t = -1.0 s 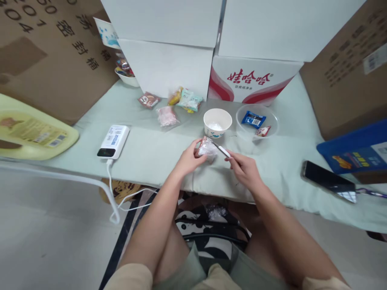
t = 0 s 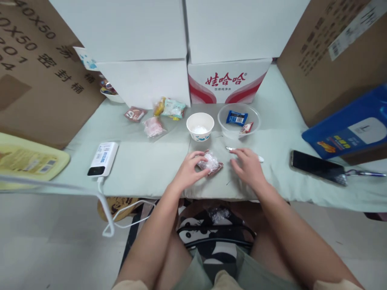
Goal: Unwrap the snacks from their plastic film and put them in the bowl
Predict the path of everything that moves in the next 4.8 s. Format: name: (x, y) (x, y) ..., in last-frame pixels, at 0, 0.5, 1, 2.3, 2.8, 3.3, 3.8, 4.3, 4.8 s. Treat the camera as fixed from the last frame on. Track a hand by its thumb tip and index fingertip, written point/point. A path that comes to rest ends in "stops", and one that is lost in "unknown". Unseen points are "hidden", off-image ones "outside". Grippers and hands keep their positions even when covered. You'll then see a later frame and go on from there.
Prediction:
red-brown snack packets: (210, 164) (202, 162) (202, 164) (210, 162) (247, 130) (238, 128) (233, 127) stops
clear plastic film: (209, 163) (200, 159) (197, 157) (194, 160) (189, 151) (183, 142) (185, 149) (186, 153) (191, 158)
left hand: (209, 169)/(208, 162) (192, 149)/(188, 151) (179, 140)/(180, 141) (176, 152)/(174, 158) (163, 148)/(160, 151) (163, 145)/(161, 148) (169, 142)/(166, 145) (172, 149)/(167, 144) (167, 154)/(166, 147)
right hand: (232, 159)/(228, 153) (216, 167)/(210, 162) (217, 185)/(207, 185) (204, 166)/(208, 155) (243, 137)/(251, 128) unknown

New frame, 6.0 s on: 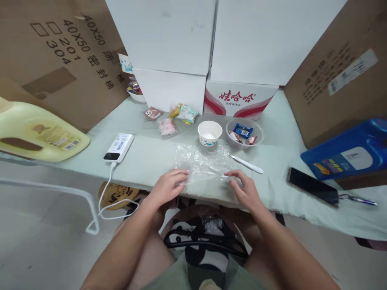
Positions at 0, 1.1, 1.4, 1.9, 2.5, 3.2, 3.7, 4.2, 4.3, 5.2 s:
clear plastic film: (204, 168) (202, 169) (198, 170) (204, 180) (202, 181) (198, 174) (197, 175) (197, 178) (198, 176) (203, 179)
left hand: (183, 183)/(189, 180) (178, 159)/(175, 152) (176, 155)/(174, 147) (184, 159)/(184, 150) (187, 162)/(187, 159) (193, 173)/(192, 158) (193, 177)/(189, 177) (192, 165)/(188, 167) (191, 164)/(187, 165) (190, 175)/(191, 171)
right hand: (228, 182)/(226, 177) (228, 170)/(229, 166) (226, 181)/(222, 168) (220, 184)/(220, 169) (204, 164)/(209, 165) (203, 174)/(207, 155) (204, 180)/(203, 180) (205, 177)/(211, 159) (205, 176)/(211, 159) (214, 176)/(212, 171)

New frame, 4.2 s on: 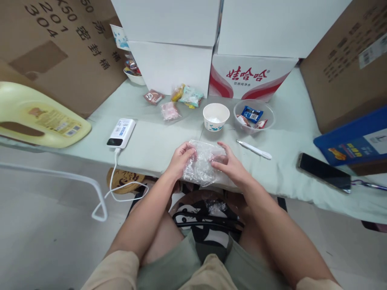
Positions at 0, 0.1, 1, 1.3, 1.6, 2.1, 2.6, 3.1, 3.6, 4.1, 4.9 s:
white utility knife: (255, 150) (255, 150) (255, 150) (255, 150) (255, 150) (255, 150) (255, 150) (255, 150) (255, 150) (255, 150) (244, 145)
clear plastic film: (203, 163) (204, 161) (209, 164) (208, 161) (215, 148) (212, 155) (226, 131) (216, 116) hidden hidden hidden
green and red snack packets: (192, 96) (192, 96) (192, 96) (192, 96) (192, 96) (192, 96) (192, 96) (192, 96) (187, 97) (193, 90) (207, 137)
clear plastic film: (192, 96) (192, 96) (192, 96) (192, 96) (192, 96) (192, 96) (192, 96) (192, 96) (187, 97) (193, 90) (207, 137)
left hand: (197, 149)/(193, 151) (196, 149)/(192, 150) (195, 159)/(197, 155) (199, 162)/(199, 152) (196, 153)/(190, 139) (215, 157)/(216, 148) (202, 152)/(200, 144) (196, 147)/(196, 146) (196, 143)/(195, 143) (194, 139)/(194, 140) (210, 140)/(203, 129)
right hand: (211, 161)/(216, 144) (211, 160)/(216, 144) (221, 160)/(218, 156) (218, 159)/(218, 148) (222, 154)/(227, 146) (215, 158)/(214, 156) (222, 136)/(228, 137) (209, 123)/(211, 120) (191, 108)/(189, 91) (198, 100)/(194, 84) (250, 149)/(246, 143)

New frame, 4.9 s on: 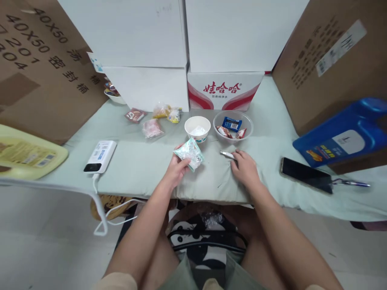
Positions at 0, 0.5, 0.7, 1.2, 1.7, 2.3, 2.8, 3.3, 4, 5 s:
white utility knife: (230, 155) (206, 159) (207, 163) (234, 161) stops
green and red snack packets: (189, 154) (198, 155) (184, 149) (198, 164) (195, 165) (195, 167) (194, 171) (208, 174) (223, 163) (235, 126)
clear plastic film: (189, 154) (198, 155) (184, 149) (198, 164) (191, 160) (194, 158) (195, 163) (195, 167) (177, 167) (184, 169)
left hand: (191, 158)/(185, 146) (198, 158)/(193, 147) (184, 152)/(177, 142) (198, 159)/(193, 149) (186, 154)/(183, 157) (181, 155)/(172, 155) (184, 161)/(180, 168) (184, 155)/(183, 160) (146, 152)/(145, 153) (155, 148)/(152, 152)
right hand: (234, 160)/(231, 154) (209, 165)/(206, 160) (214, 168)/(210, 164) (223, 163)/(219, 157) (206, 175)/(202, 170) (202, 204)/(194, 206) (194, 190)/(191, 192) (202, 169)/(202, 161) (223, 164)/(225, 155) (229, 114)/(236, 112)

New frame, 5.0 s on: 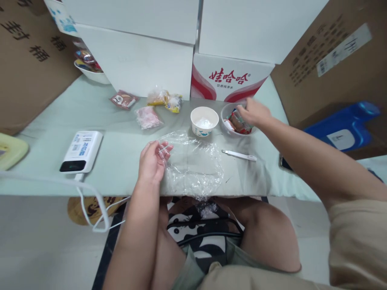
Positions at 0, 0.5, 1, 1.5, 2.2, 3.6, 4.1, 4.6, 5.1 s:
clear plastic film: (192, 165) (186, 169) (192, 175) (196, 175) (202, 171) (195, 171) (183, 178) (181, 178) (185, 181)
left hand: (159, 141)/(156, 146) (167, 157)/(157, 144) (166, 158)/(165, 148) (187, 167)/(185, 155) (181, 161)/(180, 149) (155, 156)/(162, 166) (148, 163)/(148, 167) (146, 161)/(144, 167) (160, 162)/(152, 163)
right hand: (237, 106)/(242, 105) (204, 209)/(194, 180) (218, 202)/(207, 186) (211, 193)/(207, 169) (238, 191)/(226, 177) (228, 177)/(225, 179) (212, 175)/(216, 175) (210, 178)/(212, 158) (212, 188)/(206, 167)

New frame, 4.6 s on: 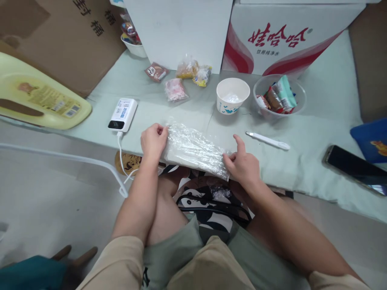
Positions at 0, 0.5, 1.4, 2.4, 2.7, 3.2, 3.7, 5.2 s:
clear plastic film: (196, 150) (199, 153) (204, 153) (221, 140) (219, 144) (218, 147) (223, 141) (236, 124)
left hand: (166, 128)/(165, 133) (178, 130)/(171, 130) (191, 123)/(186, 116) (213, 132)/(211, 127) (213, 134)/(212, 132) (212, 131)/(207, 124) (218, 137)/(217, 130) (226, 134)/(219, 124)
right hand: (225, 155)/(231, 135) (224, 165)/(222, 143) (218, 155)/(222, 132) (230, 139)/(226, 134) (235, 138)/(230, 137) (255, 132)/(257, 124) (230, 137)/(232, 136) (242, 135)/(244, 138)

